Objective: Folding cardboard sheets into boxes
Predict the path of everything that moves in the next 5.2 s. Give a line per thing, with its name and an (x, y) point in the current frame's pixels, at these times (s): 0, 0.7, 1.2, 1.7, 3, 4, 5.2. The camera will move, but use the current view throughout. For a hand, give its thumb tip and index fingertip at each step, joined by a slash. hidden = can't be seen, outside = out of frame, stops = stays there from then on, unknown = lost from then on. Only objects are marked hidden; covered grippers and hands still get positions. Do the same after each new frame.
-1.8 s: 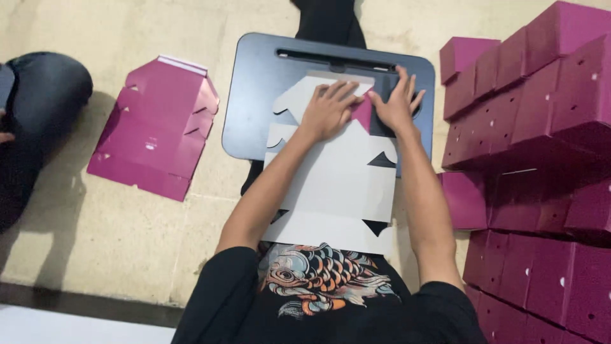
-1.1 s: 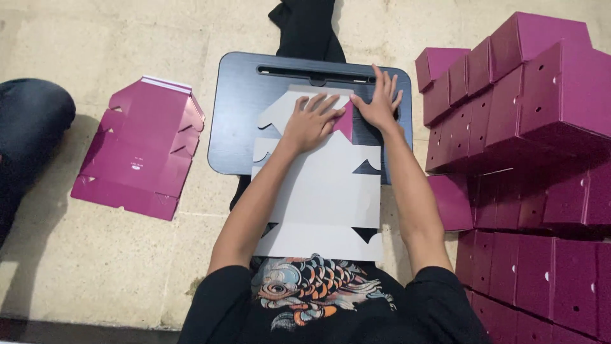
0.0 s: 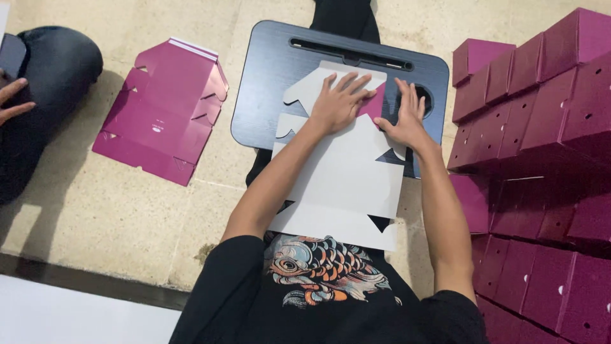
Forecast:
left hand: (360, 104)/(369, 98) (362, 102)/(373, 93) (360, 103)/(371, 95) (362, 104)/(369, 97) (360, 86)/(370, 71) (324, 72)/(318, 82) (324, 95)/(332, 74)
right hand: (372, 122)/(396, 81) (384, 86)/(407, 54) (374, 123)/(398, 83) (380, 102)/(405, 66) (346, 130)/(345, 129) (339, 124)/(371, 82) (341, 121)/(344, 101)

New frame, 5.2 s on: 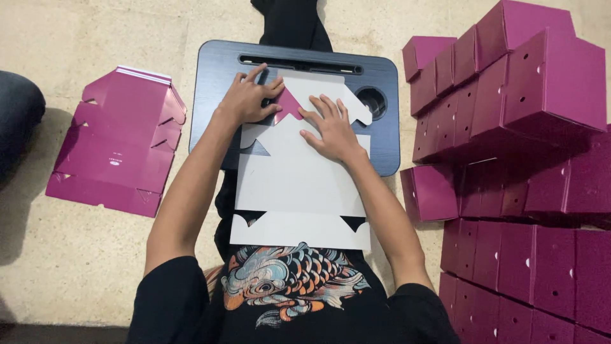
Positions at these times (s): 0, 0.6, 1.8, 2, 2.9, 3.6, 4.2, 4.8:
white and magenta die-cut cardboard sheet: (305, 156) (305, 160) (306, 160) (307, 160) (307, 157) (304, 143) (301, 147) (304, 142)
left hand: (281, 110)/(286, 89) (281, 99)/(285, 91) (285, 103)/(284, 84) (281, 111)/(286, 87) (284, 107)/(285, 87) (275, 103)/(277, 91) (254, 103)/(263, 95) (316, 157)/(324, 141)
right hand: (300, 135)/(301, 115) (302, 132)/(301, 112) (304, 131)/(301, 113) (304, 132)/(301, 114) (304, 130)/(302, 113) (344, 115)/(358, 83) (365, 109)/(362, 108) (351, 117)/(348, 119)

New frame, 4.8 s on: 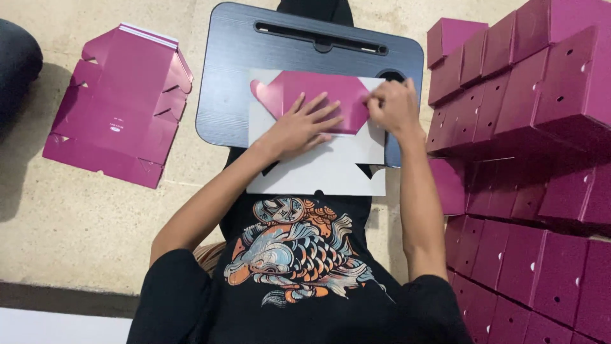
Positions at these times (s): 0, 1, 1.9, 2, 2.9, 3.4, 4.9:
left hand: (330, 140)/(340, 123) (334, 135)/(347, 120) (337, 136)/(353, 122) stops
right hand: (371, 99)/(367, 102) (291, 70)/(315, 26) (337, 81)/(369, 35) (344, 82)/(373, 39) (361, 84)/(367, 46) (331, 61)/(353, 31) (340, 149)/(397, 104)

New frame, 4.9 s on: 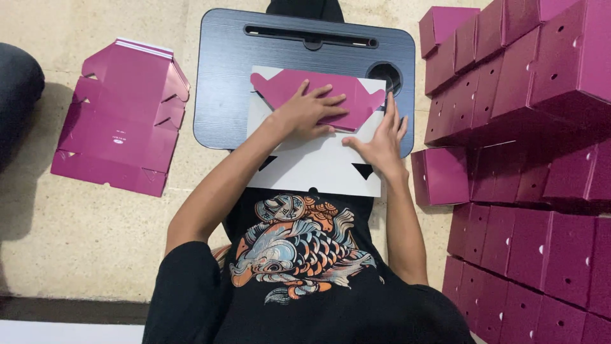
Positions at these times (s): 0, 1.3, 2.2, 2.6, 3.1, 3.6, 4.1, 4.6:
white and magenta die-cut cardboard sheet: (316, 122) (305, 102) stops
left hand: (335, 132)/(348, 113) (336, 116)/(342, 98) (322, 87)/(324, 83) (320, 81)/(329, 73) (322, 84)/(336, 71) (334, 78)/(325, 47) (336, 75)/(326, 48) (345, 77)/(327, 45)
right hand: (337, 142)/(391, 94) (352, 111)/(379, 88) (341, 105)/(330, 90) (342, 104)/(333, 88) (339, 75)/(367, 40) (338, 77)/(369, 42) stops

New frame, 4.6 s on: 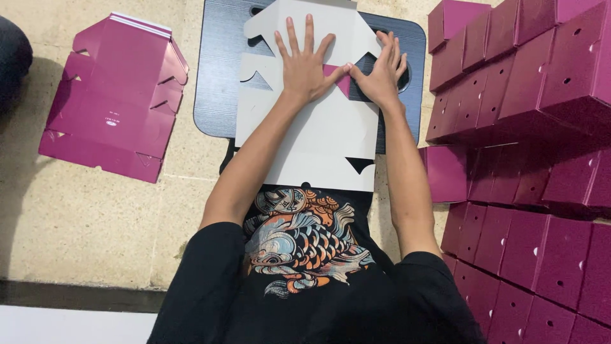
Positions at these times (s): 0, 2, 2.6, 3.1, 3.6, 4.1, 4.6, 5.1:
left hand: (351, 67)/(334, 32) (341, 65)/(332, 37) (335, 50)/(328, 35) (339, 61)/(324, 33) (338, 59)/(324, 32) (338, 56)/(322, 30) (338, 55)/(322, 31) (330, 52)/(323, 32)

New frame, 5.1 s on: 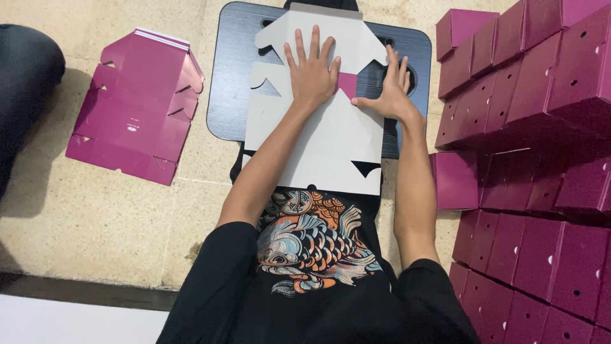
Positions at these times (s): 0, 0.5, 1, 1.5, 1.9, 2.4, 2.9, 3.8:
left hand: (338, 58)/(332, 39) (321, 40)/(331, 34) (338, 56)/(339, 45) (271, 61)/(245, 40) (270, 70)/(255, 61) (294, 84)/(308, 63) (292, 76)/(298, 69) (292, 84)/(300, 72)
right hand: (350, 101)/(389, 46) (318, 122)/(312, 110) (318, 102)/(327, 72) (316, 102)/(325, 72) (317, 102)/(325, 71) (318, 104)/(315, 70) (323, 106)/(312, 85) (328, 105)/(315, 85)

